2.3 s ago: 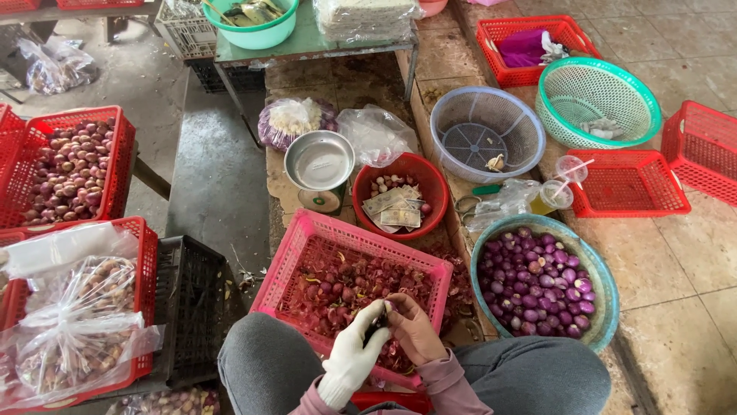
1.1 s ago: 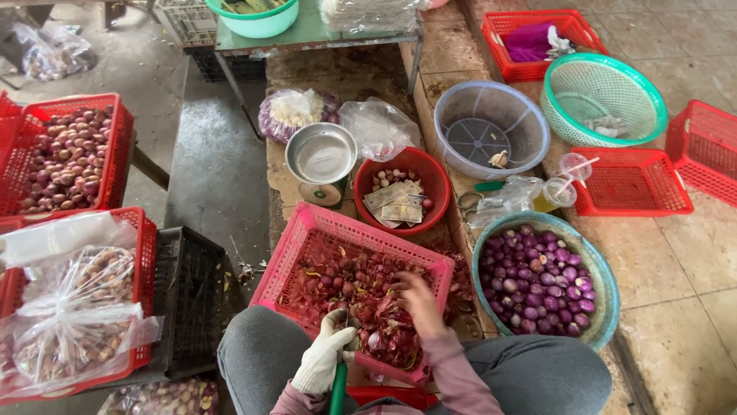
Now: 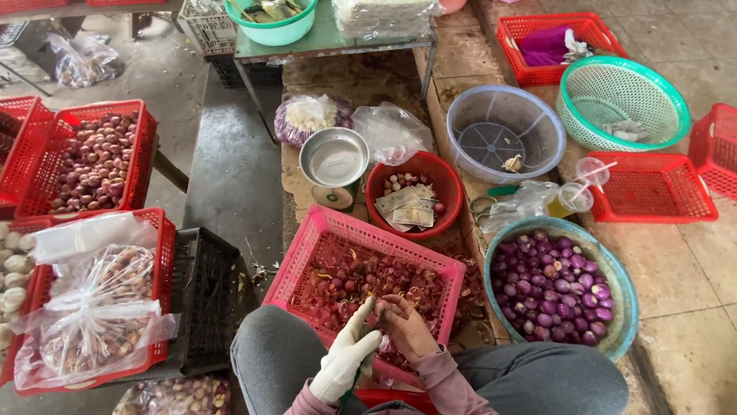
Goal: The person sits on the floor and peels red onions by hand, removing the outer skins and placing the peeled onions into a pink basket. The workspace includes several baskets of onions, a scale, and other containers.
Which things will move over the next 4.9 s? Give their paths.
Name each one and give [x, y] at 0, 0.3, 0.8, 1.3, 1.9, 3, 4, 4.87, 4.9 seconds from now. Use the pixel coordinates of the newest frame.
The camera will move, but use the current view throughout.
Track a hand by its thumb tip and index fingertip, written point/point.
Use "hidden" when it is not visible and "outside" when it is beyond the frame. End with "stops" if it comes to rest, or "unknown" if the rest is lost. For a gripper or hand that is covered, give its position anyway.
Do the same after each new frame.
green-handled knife: [358, 362] [368, 334] [355, 362] [352, 359] [362, 368] [368, 350] [354, 373] [314, 372] [315, 373]
small red onion: [379, 309] [386, 309] [389, 305] [393, 308] [396, 310] [401, 307] hidden hidden hidden
left hand: [380, 333]/[372, 298] [382, 332]/[375, 301] [369, 321]/[365, 288] [363, 315]/[366, 291] [385, 332]/[389, 302] [390, 336]/[387, 298] [372, 336]/[373, 311] [320, 330]/[311, 309] [322, 329]/[312, 307]
right hand: [385, 310]/[383, 298] [388, 314]/[390, 301] [400, 304]/[390, 295] [402, 310]/[394, 297] [403, 309]/[399, 298] [401, 311]/[398, 293] [471, 283]/[465, 270] [336, 293]/[330, 269] [335, 288]/[330, 269]

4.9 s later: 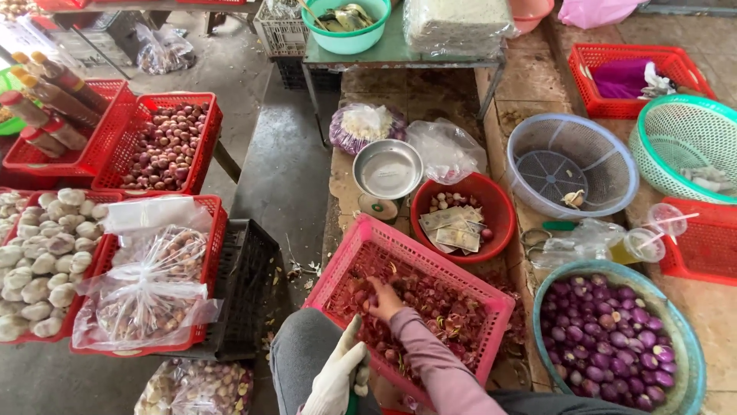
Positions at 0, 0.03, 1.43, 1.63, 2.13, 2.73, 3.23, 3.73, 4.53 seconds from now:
green-handled knife: [354, 386] [354, 387] [381, 369] [380, 380] [382, 396] [363, 377] [392, 344] [400, 333] [415, 345]
small red onion: [372, 300] [375, 298] [410, 324] [406, 334] hidden hidden hidden hidden hidden
small sprouted red onion: hidden hidden hidden hidden hidden hidden [410, 317] [415, 320] [430, 326]
left hand: [364, 344]/[355, 320] [367, 344]/[356, 318] [402, 349]/[402, 320] [395, 331]/[395, 319] [400, 356]/[393, 336] [375, 337]/[369, 310] [406, 344]/[400, 308] [411, 333]/[410, 319] [430, 345]/[427, 318]
right hand: [372, 304]/[369, 279] [373, 300]/[370, 279] [407, 334]/[410, 318] [404, 343]/[406, 324] [441, 299]/[435, 292] [391, 283]/[390, 277] [417, 318]/[412, 311] [420, 322]/[423, 317] [439, 329]/[438, 321]

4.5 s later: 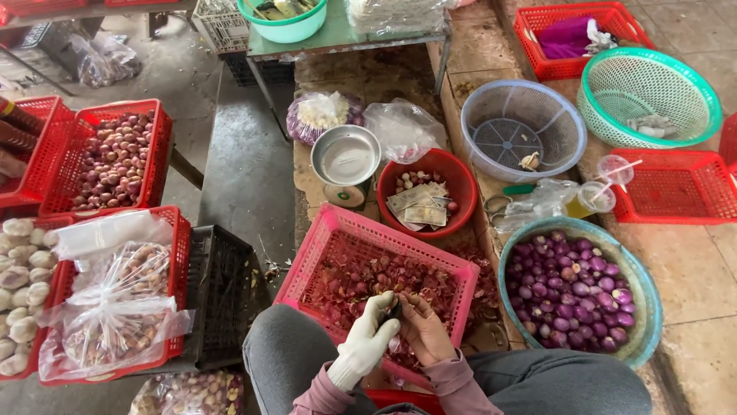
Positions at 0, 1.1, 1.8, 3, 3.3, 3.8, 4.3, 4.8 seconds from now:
green-handled knife: [381, 324] [390, 333] [377, 363] [376, 366] [367, 365] [383, 372] [383, 373] [395, 340]
small sprouted red onion: [398, 303] [412, 307] [405, 314] [405, 311] [411, 309] [416, 310] [415, 304] [421, 309]
left hand: [395, 322]/[392, 296] [406, 332]/[406, 297] [387, 315]/[388, 292] [393, 312]/[387, 319] [388, 317]/[380, 290] [411, 336]/[408, 301] [409, 335]/[398, 295] [414, 333]/[412, 303]
right hand: [407, 305]/[406, 297] [416, 311]/[415, 305] [414, 316]/[408, 302] [412, 317]/[402, 297] [412, 317]/[411, 302] [413, 319]/[415, 303] [423, 313]/[426, 305] [421, 312]/[421, 301]

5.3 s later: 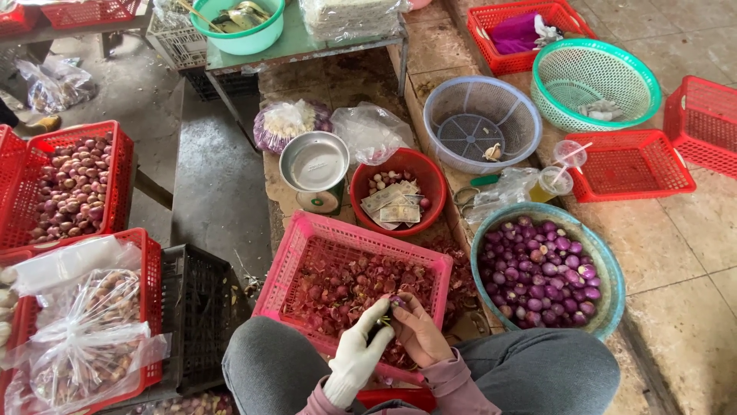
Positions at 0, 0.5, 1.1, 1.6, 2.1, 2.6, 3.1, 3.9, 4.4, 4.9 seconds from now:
green-handled knife: [371, 337] [365, 362] [349, 363] [298, 369] [327, 361] [351, 331] [348, 364] [353, 332] [347, 362] [359, 337]
small red onion: hidden hidden hidden hidden [357, 289] [366, 303] [369, 303] [372, 301] [368, 301] [377, 299]
left hand: [389, 329]/[386, 300] [372, 315]/[371, 294] [357, 335]/[353, 311] [294, 333]/[300, 332] [333, 322]/[328, 295] [366, 326]/[357, 297] [359, 318]/[361, 314] [370, 315]/[366, 297] [358, 314]/[361, 305] [378, 327]/[370, 290]
right hand: [397, 308]/[397, 295] [401, 318]/[392, 300] [404, 283]/[399, 275] [359, 257]/[360, 256] [355, 290]/[353, 281] [371, 303]/[371, 300] [372, 304]/[361, 296] [376, 305]/[374, 298] [374, 311]/[366, 289] [383, 302]/[380, 292]

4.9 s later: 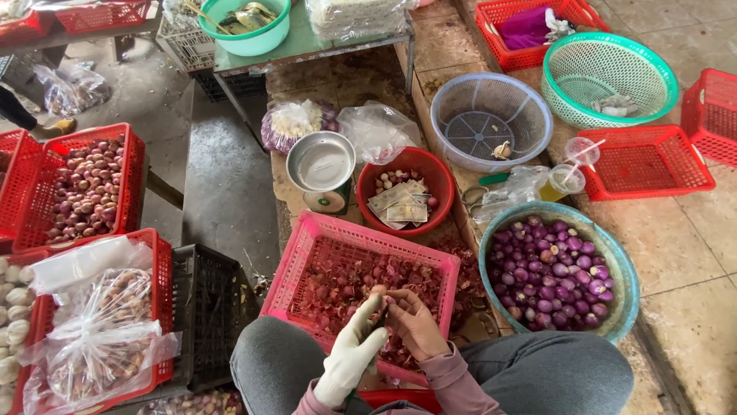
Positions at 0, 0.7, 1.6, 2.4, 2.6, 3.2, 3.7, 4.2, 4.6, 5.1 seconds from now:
green-handled knife: [366, 340] [353, 360] [366, 368] [367, 369] [366, 365] [347, 367] [333, 370] [350, 372] [362, 363] [370, 335]
small red onion: [385, 302] [387, 310] [389, 306] [400, 312] [403, 309] hidden hidden hidden hidden hidden
left hand: [385, 330]/[377, 293] [362, 309]/[356, 287] [385, 333]/[374, 291] [390, 339]/[383, 296] [381, 323]/[381, 296] [353, 325]/[344, 298] [338, 334]/[329, 312] [362, 332]/[357, 304] [369, 319]/[366, 293] [384, 328]/[380, 304]
right hand: [391, 305]/[387, 295] [393, 310]/[389, 296] [396, 305]/[391, 296] [401, 314]/[403, 303] [401, 311]/[404, 300] [404, 293]/[394, 278] [390, 283]/[373, 267] [386, 312]/[381, 287] [388, 311]/[394, 294] [389, 315]/[388, 301]

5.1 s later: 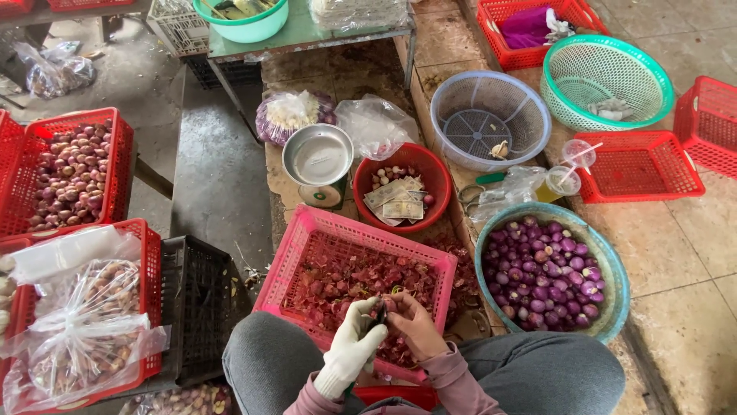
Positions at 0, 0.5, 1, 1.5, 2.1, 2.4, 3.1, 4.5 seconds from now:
green-handled knife: [368, 334] [350, 359] [345, 368] [349, 371] [362, 368] [350, 367] [369, 338] [365, 360]
small red onion: [387, 305] [382, 317] [390, 311] [390, 311] [387, 310] [386, 308] [395, 308] [403, 299]
left hand: [382, 327]/[379, 303] [358, 310]/[355, 291] [360, 318]/[365, 290] [371, 329]/[377, 298] [373, 311]/[377, 300] [371, 326]/[366, 284] [385, 334]/[386, 299] [378, 309]/[374, 283]
right hand: [386, 313]/[386, 299] [384, 322]/[366, 301] [397, 308]/[382, 298] [395, 312]/[390, 298] [388, 318]/[385, 298] [391, 313]/[383, 292] [400, 306]/[390, 296] [409, 306]/[405, 290]

